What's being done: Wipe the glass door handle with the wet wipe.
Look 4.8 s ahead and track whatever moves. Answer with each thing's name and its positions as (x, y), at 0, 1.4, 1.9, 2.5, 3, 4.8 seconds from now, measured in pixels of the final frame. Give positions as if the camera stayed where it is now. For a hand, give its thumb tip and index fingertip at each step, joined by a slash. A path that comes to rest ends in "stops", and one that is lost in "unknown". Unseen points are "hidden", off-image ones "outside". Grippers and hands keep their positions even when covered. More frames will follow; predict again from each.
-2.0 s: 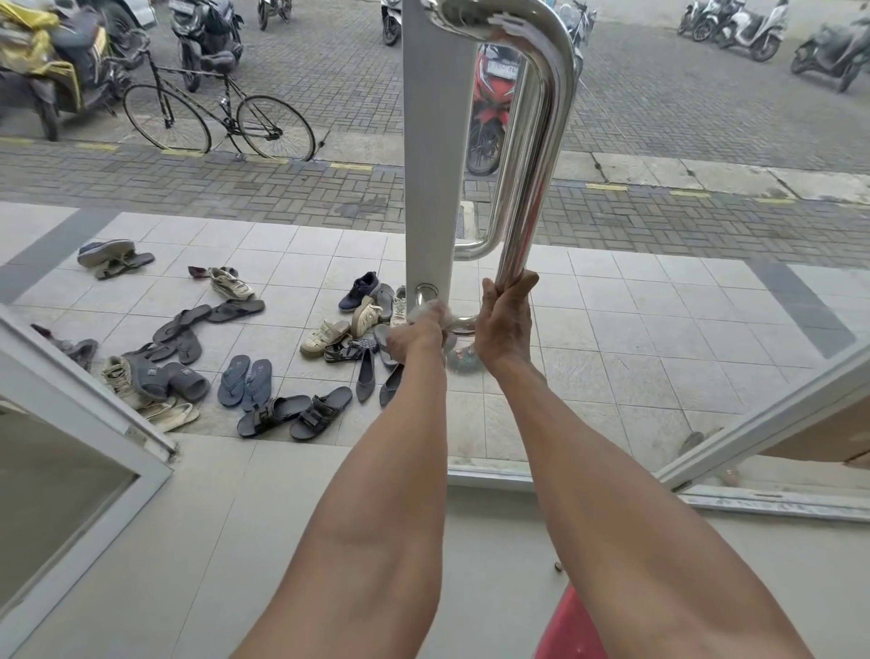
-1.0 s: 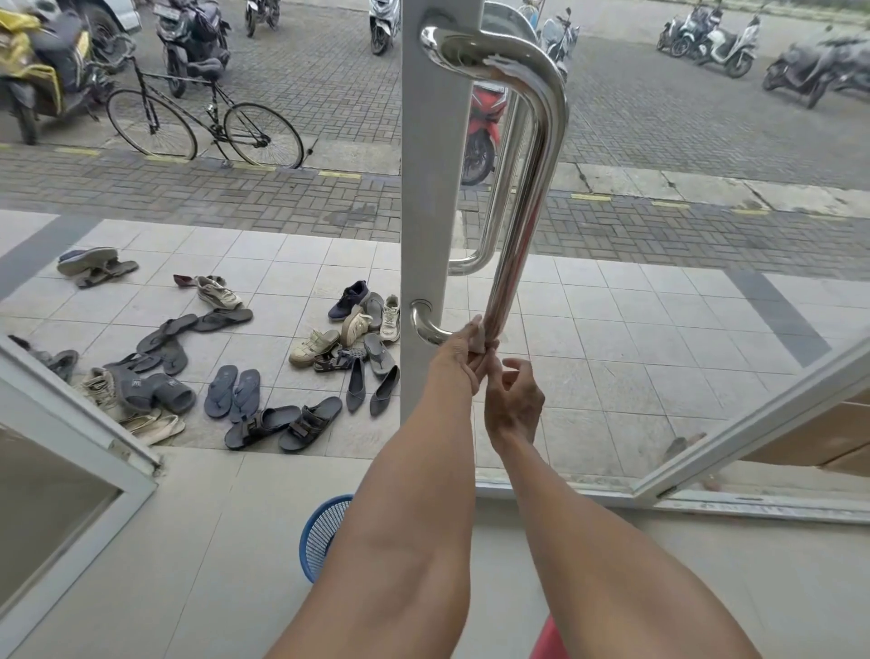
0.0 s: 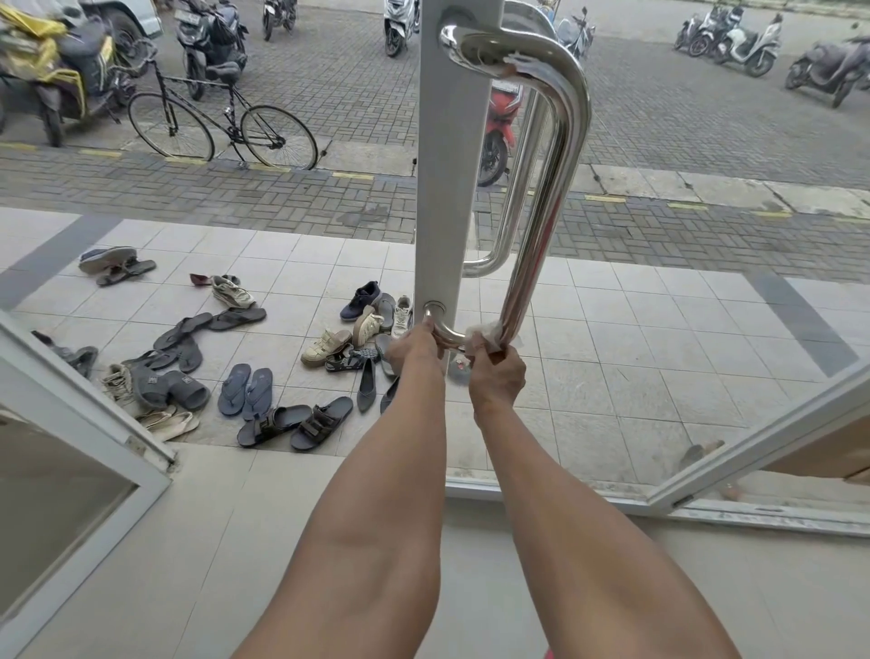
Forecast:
white wet wipe: (483, 338) (498, 330) (499, 329) (517, 293) (515, 295) (531, 241)
right hand: (479, 333)/(485, 346) (498, 317)/(508, 320) (496, 320)/(507, 325) (506, 279)/(535, 275) (503, 282)/(525, 280) (517, 220)/(541, 220)

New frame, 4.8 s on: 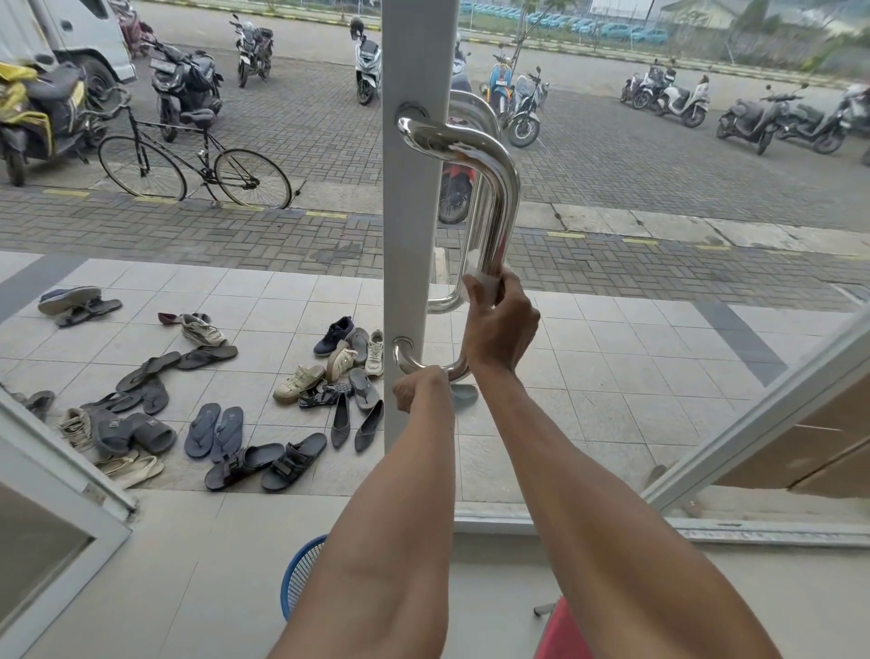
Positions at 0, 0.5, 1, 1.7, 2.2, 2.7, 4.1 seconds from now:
white wet wipe: (483, 284) (481, 303) (497, 243) (498, 242) (502, 220) (506, 188) (498, 164)
right hand: (469, 267)/(491, 266) (470, 291)/(491, 290) (476, 229)/(503, 224) (476, 225)/(499, 233) (482, 201)/(510, 211) (483, 171)/(503, 183) (473, 169)/(517, 144)

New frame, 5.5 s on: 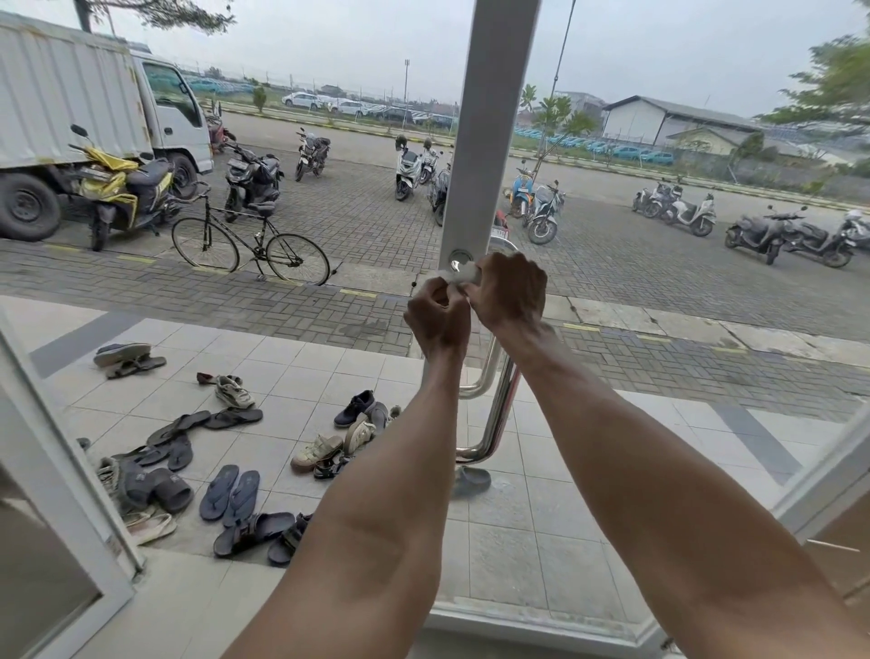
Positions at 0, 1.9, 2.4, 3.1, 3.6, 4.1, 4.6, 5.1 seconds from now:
white wet wipe: (465, 273) hidden hidden hidden (445, 279) (453, 313) (462, 350) (431, 422)
left hand: (451, 286)/(460, 287) (463, 254)/(466, 270) (439, 295)/(449, 290) (423, 281)/(441, 283) (446, 299)/(440, 287) (420, 329)/(427, 300) (434, 337)/(429, 305) (424, 351)/(430, 310)

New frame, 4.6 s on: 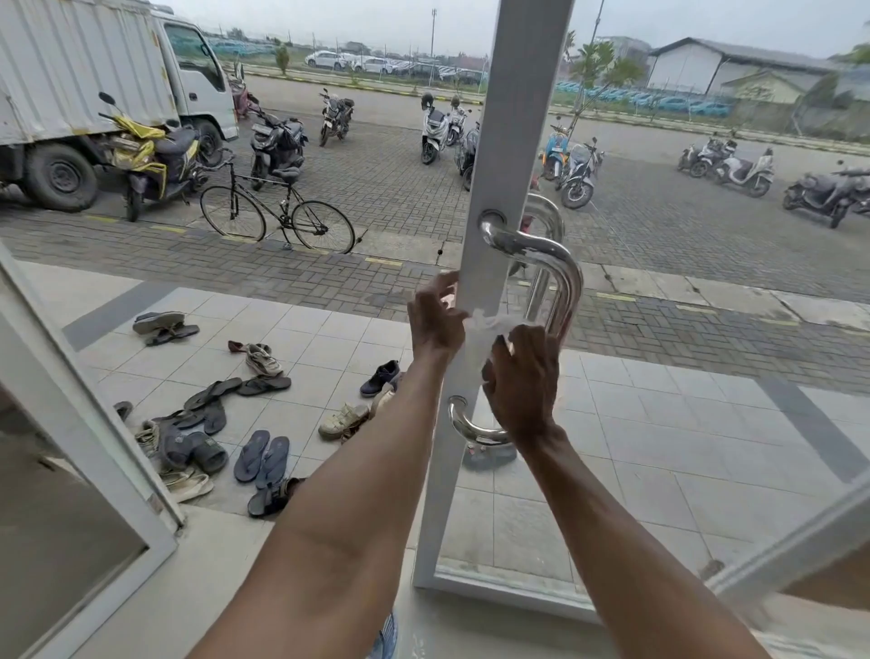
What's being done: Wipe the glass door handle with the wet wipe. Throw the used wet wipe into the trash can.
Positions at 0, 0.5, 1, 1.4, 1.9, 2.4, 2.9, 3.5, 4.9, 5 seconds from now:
white wet wipe: (493, 327) (456, 403) (451, 402) (451, 402) (451, 402) (444, 446) hidden hidden (355, 601) (353, 614)
left hand: (461, 311)/(455, 276) (449, 327)/(456, 281) (453, 326)/(454, 285) (452, 328)/(456, 285) (450, 329)/(453, 289) (458, 334)/(453, 292) (458, 334)/(456, 292) (452, 349)/(458, 314) (349, 593)/(353, 589) (346, 604)/(348, 601)
right hand: (494, 344)/(493, 337) (459, 398)/(461, 410) (452, 417)/(450, 420) (453, 404)/(464, 408) (455, 402)/(460, 411) (448, 437)/(453, 442) (473, 410)/(453, 406) (476, 427)/(466, 410) (346, 593)/(343, 593) (345, 612)/(344, 607)

